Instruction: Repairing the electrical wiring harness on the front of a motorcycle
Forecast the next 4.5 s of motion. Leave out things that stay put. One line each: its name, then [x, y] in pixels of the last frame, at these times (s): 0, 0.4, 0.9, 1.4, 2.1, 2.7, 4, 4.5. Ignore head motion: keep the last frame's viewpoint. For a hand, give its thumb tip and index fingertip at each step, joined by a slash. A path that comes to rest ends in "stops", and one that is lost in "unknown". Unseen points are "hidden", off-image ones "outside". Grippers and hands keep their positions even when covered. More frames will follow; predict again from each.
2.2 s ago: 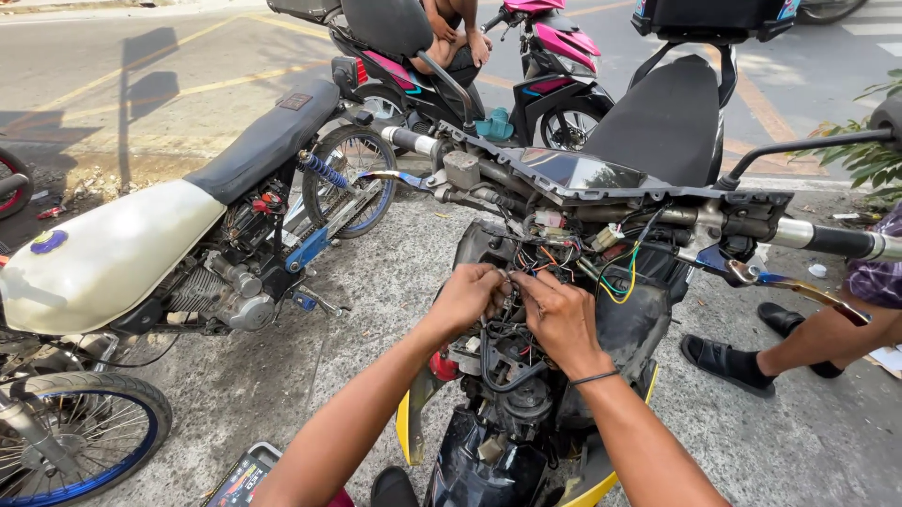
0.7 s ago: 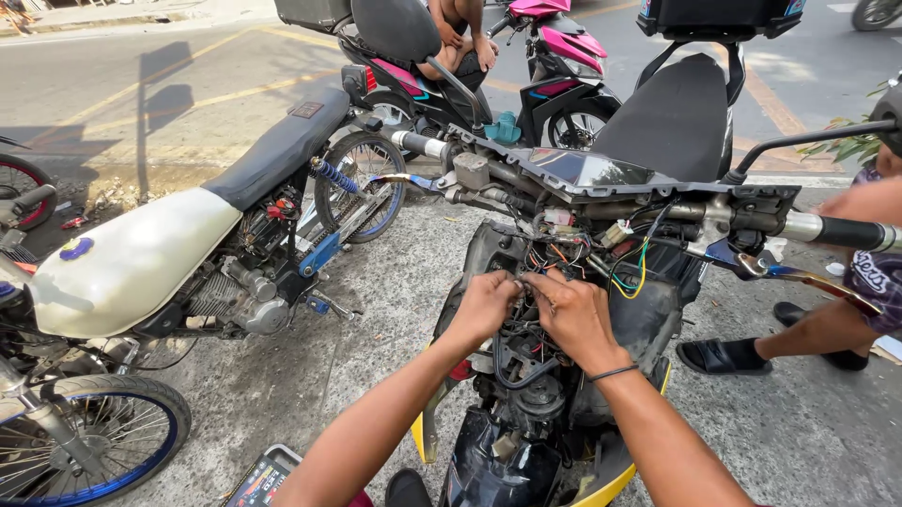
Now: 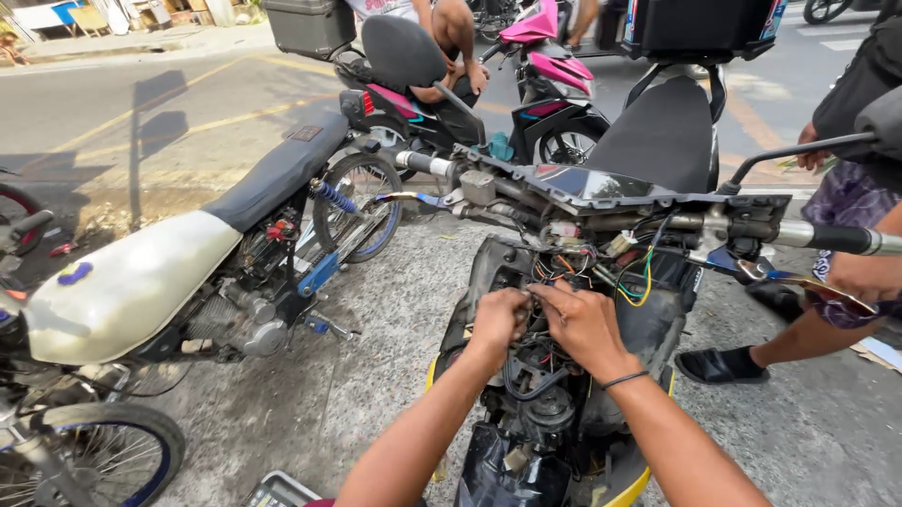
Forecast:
black harness wires with small connector: [527, 292] [539, 281] [534, 289] [539, 297] [550, 295] [552, 298] [566, 352] [585, 391]
left hand: [526, 296]/[530, 306] [520, 306]/[532, 283] [513, 306]/[529, 292] [531, 291]/[519, 315] [538, 275]/[549, 293] [552, 296]/[553, 290] [581, 373]/[580, 358] [583, 397]/[581, 387]
right hand: [541, 299]/[529, 294] [548, 291]/[535, 278] [547, 297]/[536, 285] [547, 307]/[551, 305] [561, 305]/[558, 301] [565, 305]/[553, 298] [588, 364]/[568, 324] [590, 405]/[578, 372]

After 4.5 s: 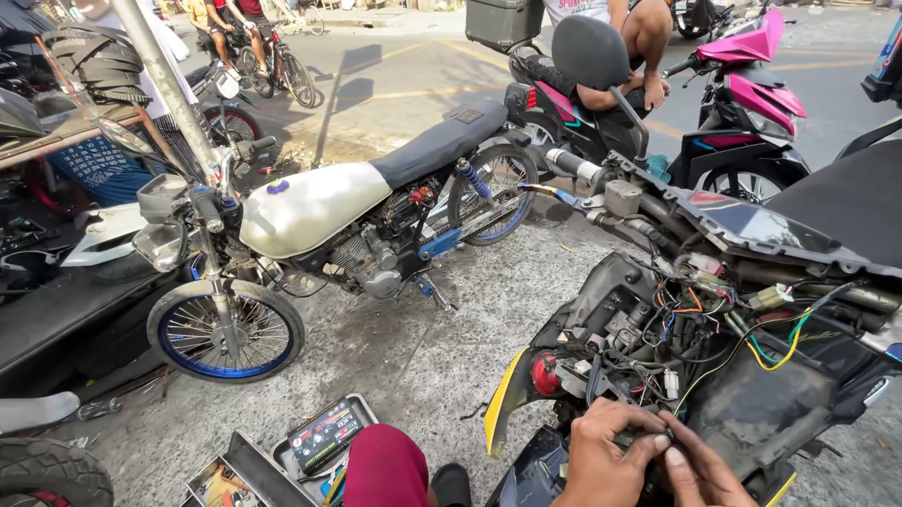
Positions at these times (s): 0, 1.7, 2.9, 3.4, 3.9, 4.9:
black harness wires with small connector: [665, 435] [644, 458] [683, 330] [672, 332] [675, 336] [686, 322]
left hand: [661, 438]/[662, 428] [622, 439]/[636, 451] [678, 328]/[681, 332] [662, 325]/[666, 328] [665, 328]/[675, 324] [659, 319]/[673, 322]
right hand: [666, 453]/[665, 416] [655, 465]/[640, 445] [690, 336]/[685, 331] [678, 338]/[679, 340] [678, 340]/[678, 340] [692, 334]/[694, 325]

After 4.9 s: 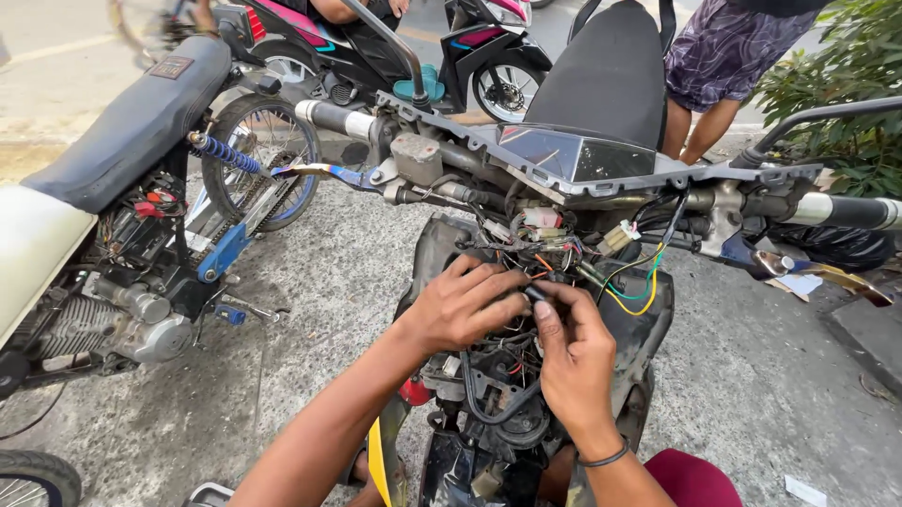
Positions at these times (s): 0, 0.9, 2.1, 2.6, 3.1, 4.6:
black harness wires with small connector: [533, 293] [517, 310] [535, 291] [521, 289] [533, 292] [537, 295]
left hand: [507, 306]/[520, 298] [502, 319]/[516, 302] [511, 302]/[529, 283] [495, 287]/[515, 299] [517, 297]/[524, 286] [507, 301]/[541, 271]
right hand: [543, 303]/[538, 288] [530, 316]/[543, 303] [540, 303]/[542, 292] [527, 295]/[522, 287] [540, 301]/[533, 289] [530, 312]/[545, 301]

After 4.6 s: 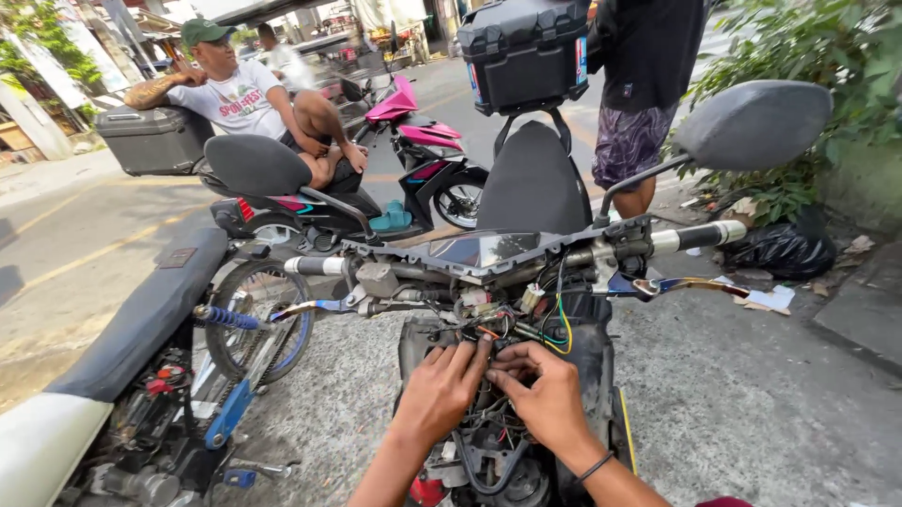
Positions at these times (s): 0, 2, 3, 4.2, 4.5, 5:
black harness wires with small connector: [490, 358] hidden [497, 376] [503, 378] [496, 383] [494, 386]
left hand: [469, 370]/[487, 337] [445, 400]/[458, 391] [495, 381]/[484, 364] [507, 377]/[477, 364] [489, 382]/[477, 363] [485, 374]/[477, 366]
right hand: [489, 374]/[498, 361] [440, 439]/[433, 435] [506, 381]/[503, 378] [511, 385]/[506, 394] [511, 392]/[507, 392] [506, 395]/[502, 396]

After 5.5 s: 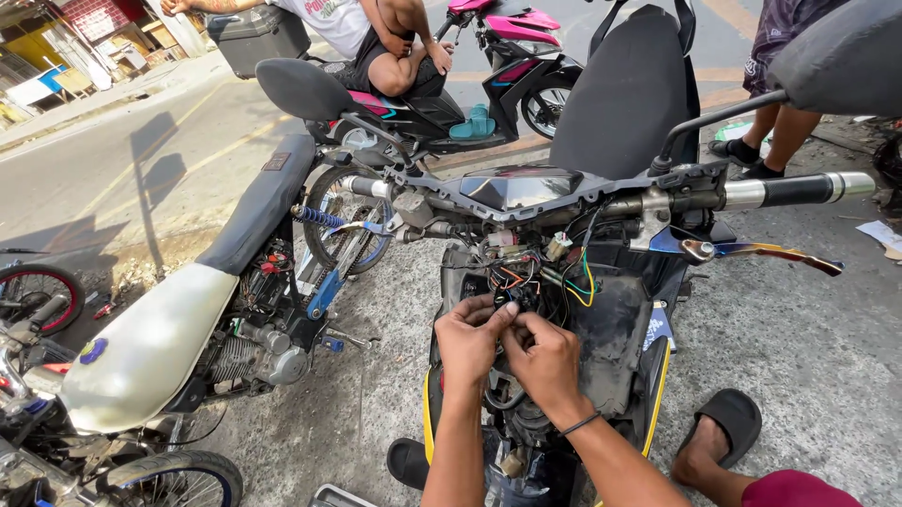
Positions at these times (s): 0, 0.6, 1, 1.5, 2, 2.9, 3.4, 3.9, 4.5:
black harness wires with small connector: [510, 306] [490, 312] [497, 313] [501, 313] [501, 319] [476, 301] [488, 299] stops
left hand: [518, 305]/[500, 297] [478, 308]/[487, 303] [498, 304]/[499, 301] [503, 304]/[506, 312] [505, 304]/[499, 303] [480, 303]/[482, 294] [482, 297]/[469, 289] [496, 306]/[494, 298] [491, 307]/[497, 306]
right hand: [508, 324]/[507, 332] [497, 322]/[497, 325] [500, 328]/[494, 329] [497, 330]/[503, 330] [500, 332]/[498, 335] [488, 315]/[477, 302] [496, 295]/[506, 300] [493, 290]/[507, 297] [504, 302]/[495, 299]

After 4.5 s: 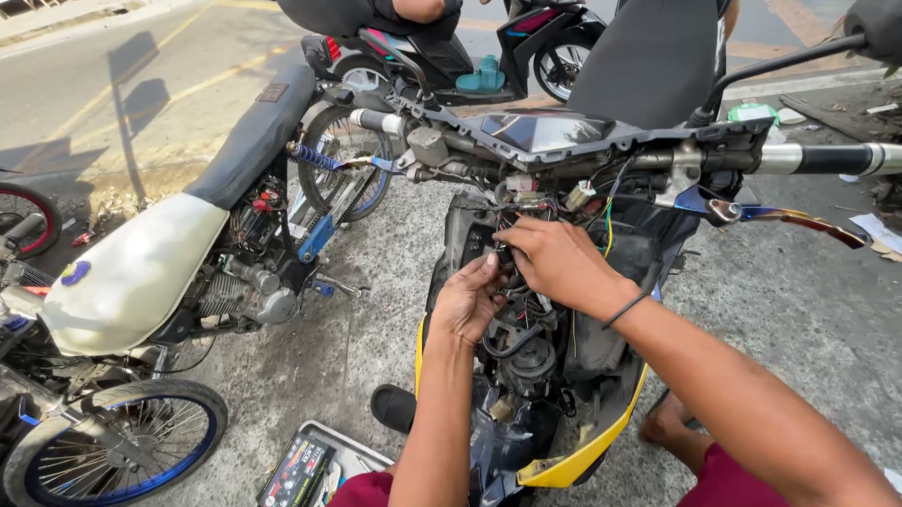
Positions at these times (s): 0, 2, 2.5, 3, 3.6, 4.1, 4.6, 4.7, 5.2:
black harness wires with small connector: [500, 251] hidden hidden hidden [526, 279] [545, 274] [533, 269] [533, 268] [520, 275]

